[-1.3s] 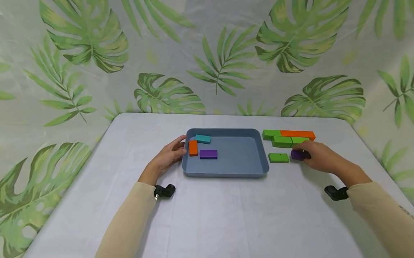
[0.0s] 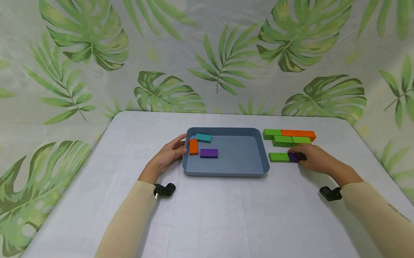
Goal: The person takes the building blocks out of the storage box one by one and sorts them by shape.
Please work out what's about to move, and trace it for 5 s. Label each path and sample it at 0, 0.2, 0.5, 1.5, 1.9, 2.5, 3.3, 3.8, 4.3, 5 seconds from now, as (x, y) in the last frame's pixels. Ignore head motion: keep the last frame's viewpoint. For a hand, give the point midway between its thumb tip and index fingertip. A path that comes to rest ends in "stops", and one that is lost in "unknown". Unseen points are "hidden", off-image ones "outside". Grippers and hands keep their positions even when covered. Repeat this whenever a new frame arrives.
purple flat block: (209, 153) (209, 153) (209, 153) (209, 153) (209, 153) (206, 153) (208, 148) (228, 141) (250, 139) (302, 143)
right hand: (294, 157) (295, 157) (293, 151) (225, 139) (209, 145) (209, 152) (210, 147) (228, 140) (248, 139) (298, 142)

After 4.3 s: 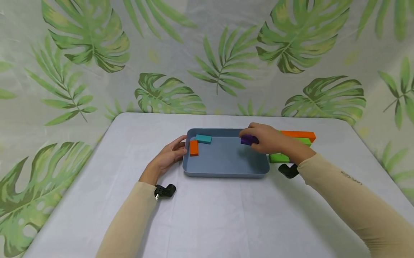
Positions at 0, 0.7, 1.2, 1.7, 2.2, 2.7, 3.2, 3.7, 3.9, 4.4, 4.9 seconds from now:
purple flat block: (250, 140) (301, 144) (318, 153) (317, 157) stops
right hand: (248, 140) (298, 143) (317, 152) (317, 157) (315, 158) (313, 158) (307, 145) (273, 137) (255, 135) (217, 139) (207, 139)

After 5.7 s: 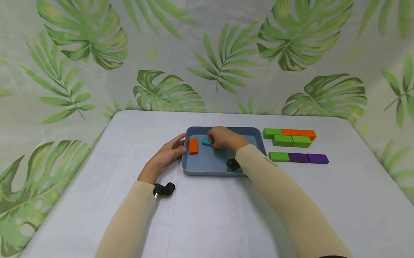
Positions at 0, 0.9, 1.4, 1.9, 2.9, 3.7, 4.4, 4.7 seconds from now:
teal flat block: (207, 141) (211, 142) (224, 139) (241, 141) (296, 153) (291, 171) (290, 168) (290, 167)
right hand: (217, 143) (212, 144) (224, 141) (239, 143) (292, 155) (287, 171) stops

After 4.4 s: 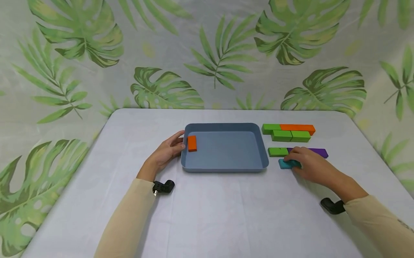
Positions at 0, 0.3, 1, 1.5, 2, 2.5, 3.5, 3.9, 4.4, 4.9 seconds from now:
right hand: (290, 166) (289, 165) (289, 163) (289, 162) (285, 160) (269, 146) (216, 130) (201, 134) (193, 139) (193, 140)

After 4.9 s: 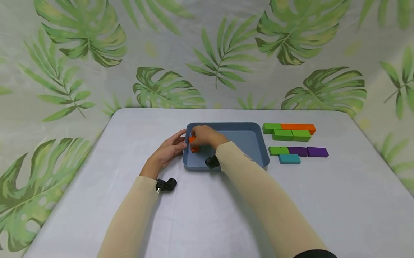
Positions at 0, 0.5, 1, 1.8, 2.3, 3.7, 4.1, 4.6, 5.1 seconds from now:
orange flat block: (193, 143) (196, 141) (197, 141) (206, 135) (231, 143) (312, 154) (313, 162) stops
right hand: (195, 139) (199, 140) (199, 140) (206, 136) (229, 145) (309, 156) (311, 162) stops

